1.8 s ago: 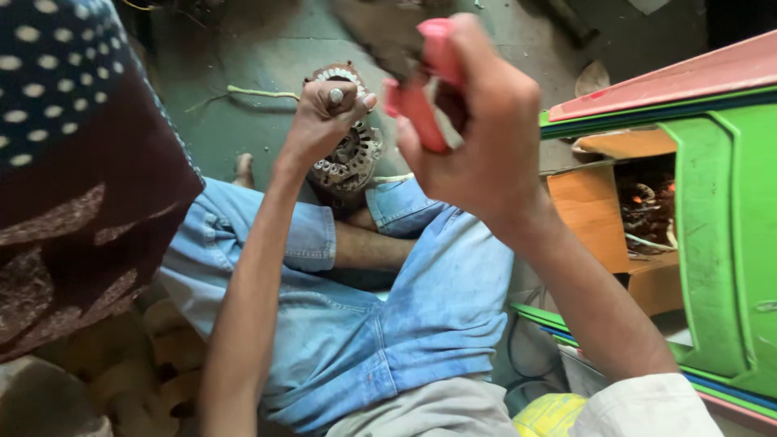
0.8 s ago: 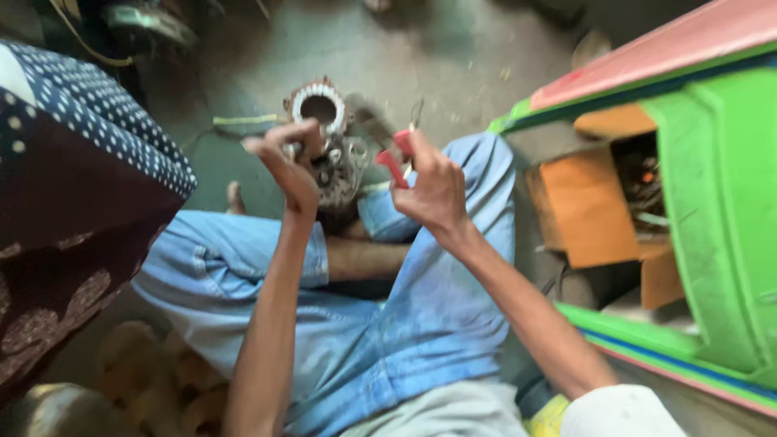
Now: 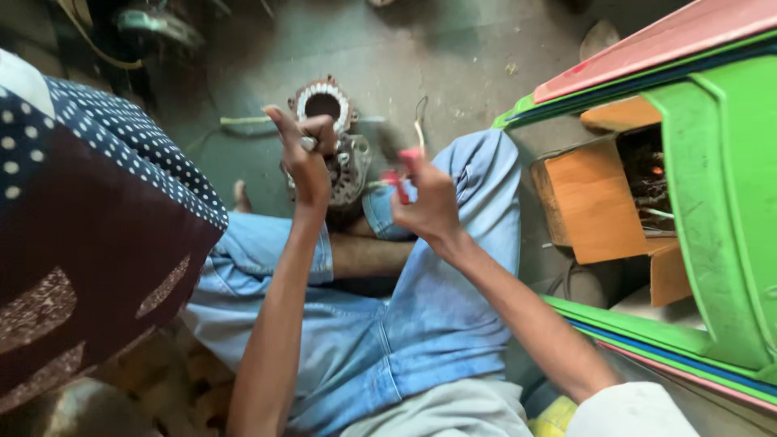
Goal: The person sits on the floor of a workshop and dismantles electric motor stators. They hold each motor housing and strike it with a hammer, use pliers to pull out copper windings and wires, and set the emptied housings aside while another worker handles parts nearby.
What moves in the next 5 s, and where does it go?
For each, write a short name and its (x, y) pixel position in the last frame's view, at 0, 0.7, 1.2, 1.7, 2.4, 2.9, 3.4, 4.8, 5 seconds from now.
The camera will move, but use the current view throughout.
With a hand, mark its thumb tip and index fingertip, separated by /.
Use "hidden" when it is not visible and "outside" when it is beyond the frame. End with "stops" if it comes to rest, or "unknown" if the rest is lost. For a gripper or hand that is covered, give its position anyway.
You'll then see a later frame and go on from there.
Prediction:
red-handled pliers: (397, 165) (388, 159) (385, 161) (386, 150) (427, 188) (437, 199) (428, 196) (341, 123) (416, 128)
metal punch rod: (310, 146) (306, 145) (314, 137) (268, 109) (255, 138) (245, 130) (232, 131) hidden (316, 123)
left hand: (269, 118)/(306, 149) (282, 101)/(299, 151) (307, 94)/(311, 144) (254, 59)/(275, 105) (240, 147)/(274, 151) (204, 156)/(261, 153) (176, 165)/(245, 170) (348, 103)/(321, 128) (346, 101)/(322, 126)
right hand: (398, 182)/(405, 156) (388, 190)/(393, 157) (391, 190)/(393, 157) (389, 174)/(394, 147) (423, 228)/(427, 197) (425, 234)/(434, 204) (416, 228)/(423, 200) (370, 159)/(368, 114) (376, 143)/(388, 100)

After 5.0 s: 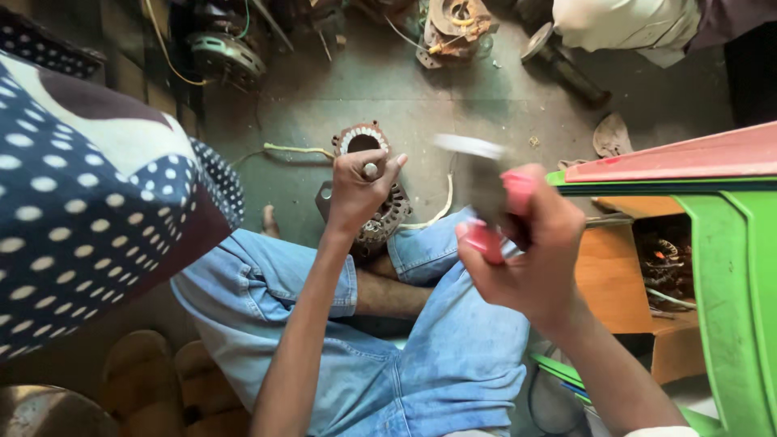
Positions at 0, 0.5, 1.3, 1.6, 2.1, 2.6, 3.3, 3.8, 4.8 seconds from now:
red-handled pliers: (495, 209) (416, 178) (421, 176) (431, 179) (507, 189) (477, 216) (505, 253) (489, 261) (494, 252)
metal punch rod: (371, 174) (374, 168) hidden hidden (373, 147) (369, 165) (331, 209) (335, 213) (395, 145)
left hand: (403, 159)/(377, 177) (400, 173)/(395, 170) (412, 168)/(394, 166) (422, 163)/(394, 166) (425, 149)/(379, 165) (417, 152)/(373, 172) (360, 181)/(338, 215) (363, 193)/(345, 225) (428, 136)/(397, 154)
right hand: (454, 214)/(475, 181) (444, 216)/(446, 181) (449, 209)/(460, 180) (438, 192)/(449, 169) (474, 224)/(495, 200) (461, 250)/(478, 230) (472, 268)/(487, 253) (463, 270)/(479, 256) (466, 266)/(481, 249)

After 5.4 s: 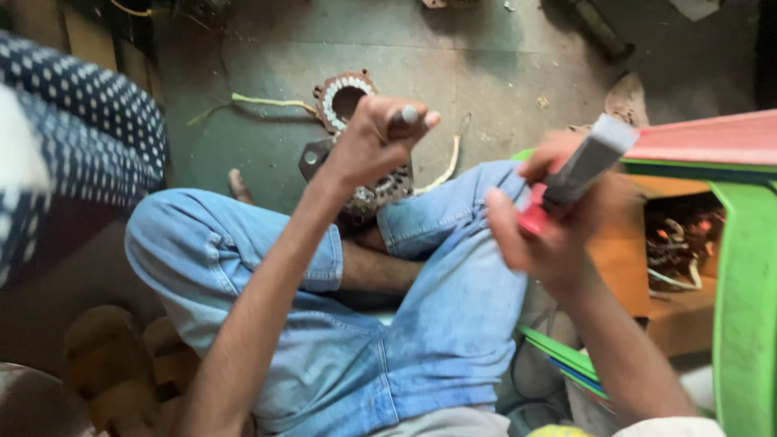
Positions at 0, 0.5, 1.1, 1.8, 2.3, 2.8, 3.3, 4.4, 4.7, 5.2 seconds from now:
red-handled pliers: (559, 192) (456, 123) (446, 133) (466, 146) (553, 148) (448, 172) (472, 171) (441, 173) (446, 180) (437, 190)
metal punch rod: (403, 120) (405, 115) (408, 120) (408, 119) (406, 121) (375, 122) (388, 137) (323, 154) (349, 150) (308, 173)
left hand: (438, 120)/(407, 132) (436, 127)/(402, 130) (439, 134)/(418, 126) (429, 135)/(414, 125) (434, 129)/(389, 132) (406, 97)/(370, 136) (360, 105)/(392, 140) (351, 139)/(340, 139) (364, 149)/(354, 132) (344, 156)/(332, 143)
right hand: (487, 183)/(521, 149) (470, 185)/(490, 151) (472, 184)/(486, 156) (463, 187)/(482, 151) (496, 203)/(541, 190) (459, 212)/(466, 189) (461, 195)/(476, 167) (415, 198)/(426, 168) (409, 202)/(424, 180) (397, 207)/(415, 183)

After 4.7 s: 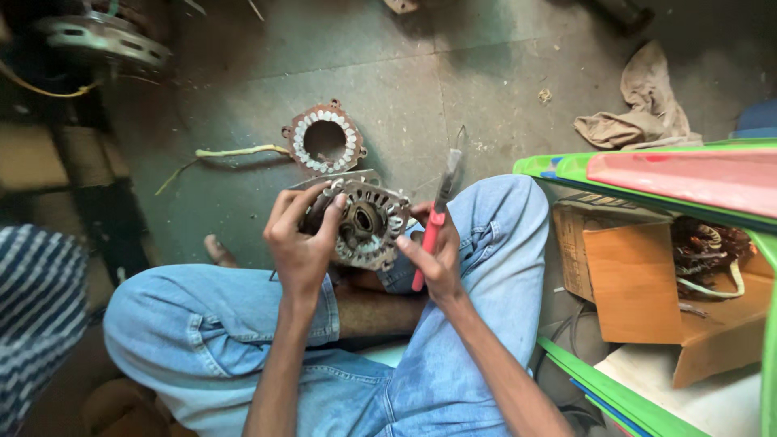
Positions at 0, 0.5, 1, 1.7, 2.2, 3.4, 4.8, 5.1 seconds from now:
red-handled pliers: (438, 212) (428, 227) (437, 219) (443, 200) (450, 198) (456, 211) (517, 299) (538, 278)
metal punch rod: (323, 204) (281, 237) (274, 237) (249, 201) (289, 248) (345, 222) (351, 171) (353, 173)
left hand: (339, 200)/(326, 182) (320, 209)/(304, 197) (281, 198)/(293, 198) (182, 231)/(227, 196) (273, 247)/(301, 239) (381, 186)/(355, 200) (384, 174)/(363, 165) (391, 176)/(376, 166)
right hand: (400, 243)/(414, 213) (386, 253)/(403, 221) (404, 248)/(413, 216) (424, 222)/(414, 193) (428, 219)/(418, 193) (432, 232)/(431, 203) (463, 290)/(506, 289) (458, 284)/(497, 264)

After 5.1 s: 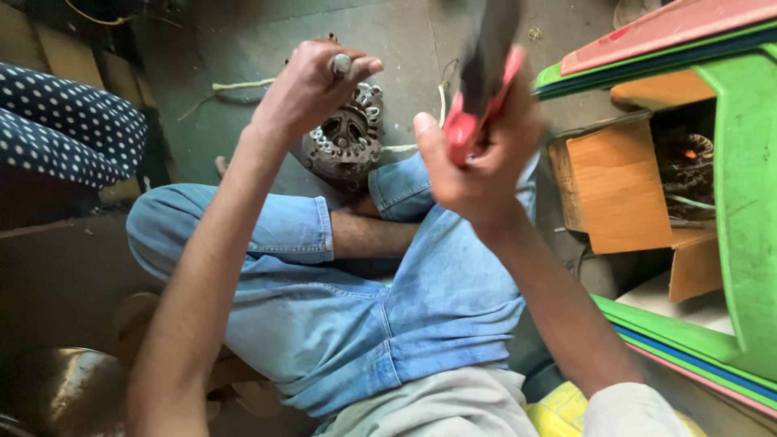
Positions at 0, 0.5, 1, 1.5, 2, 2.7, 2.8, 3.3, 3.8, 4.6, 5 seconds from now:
red-handled pliers: (482, 91) (394, 75) (379, 98) (509, 181) (394, 140) (435, 138) (399, 133) (421, 135) (399, 133) (403, 133) (407, 124)
metal punch rod: (340, 69) (343, 73) (338, 87) (333, 102) (319, 130) (315, 114) (319, 112) (327, 106) (306, 102) (327, 90) (307, 80)
left hand: (373, 69)/(362, 66) (372, 74)/(366, 71) (369, 77)/(377, 66) (370, 85)/(360, 86) (336, 84)/(330, 104) (334, 76)/(329, 101) (331, 74)/(328, 92) (345, 69)/(336, 96) (327, 60)/(325, 88) (344, 61)/(337, 84) (331, 44)/(326, 82)
right hand: (415, 111)/(443, 77) (399, 128)/(422, 94) (400, 135)/(409, 97) (448, 181)/(482, 168) (409, 180)/(412, 149) (426, 140)/(441, 118) (419, 173)/(420, 147) (416, 148)/(431, 123) (406, 167)/(410, 135) (410, 155)/(418, 134) (414, 142)/(411, 109)

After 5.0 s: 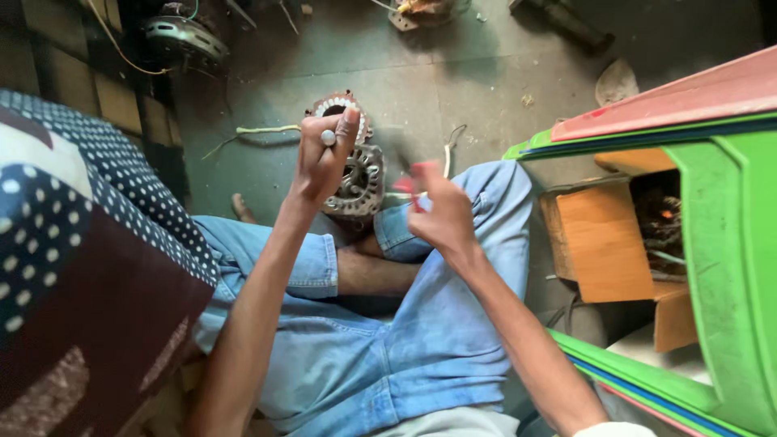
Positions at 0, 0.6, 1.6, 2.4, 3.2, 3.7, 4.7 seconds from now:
red-handled pliers: (413, 180) (406, 171) (444, 201) (441, 193) (439, 194) stops
metal punch rod: (328, 140) (306, 116) (316, 186) (316, 184) (316, 180) (309, 166) (308, 163)
grey stator core with partly emptied slots: (351, 180) (351, 180) (355, 185) (363, 196) (370, 199) (368, 194) (365, 182)
left hand: (351, 112)/(344, 141) (319, 96)/(331, 105) (317, 167)/(317, 169) (324, 158)/(329, 160) (327, 155)/(333, 160) (334, 160)/(334, 159) (335, 161)/(336, 154)
right hand: (418, 195)/(417, 167) (427, 212)/(429, 183) (460, 245)/(443, 234) (445, 232)/(407, 198) (443, 234)/(408, 202) (442, 232)/(406, 197) (434, 232)/(404, 189)

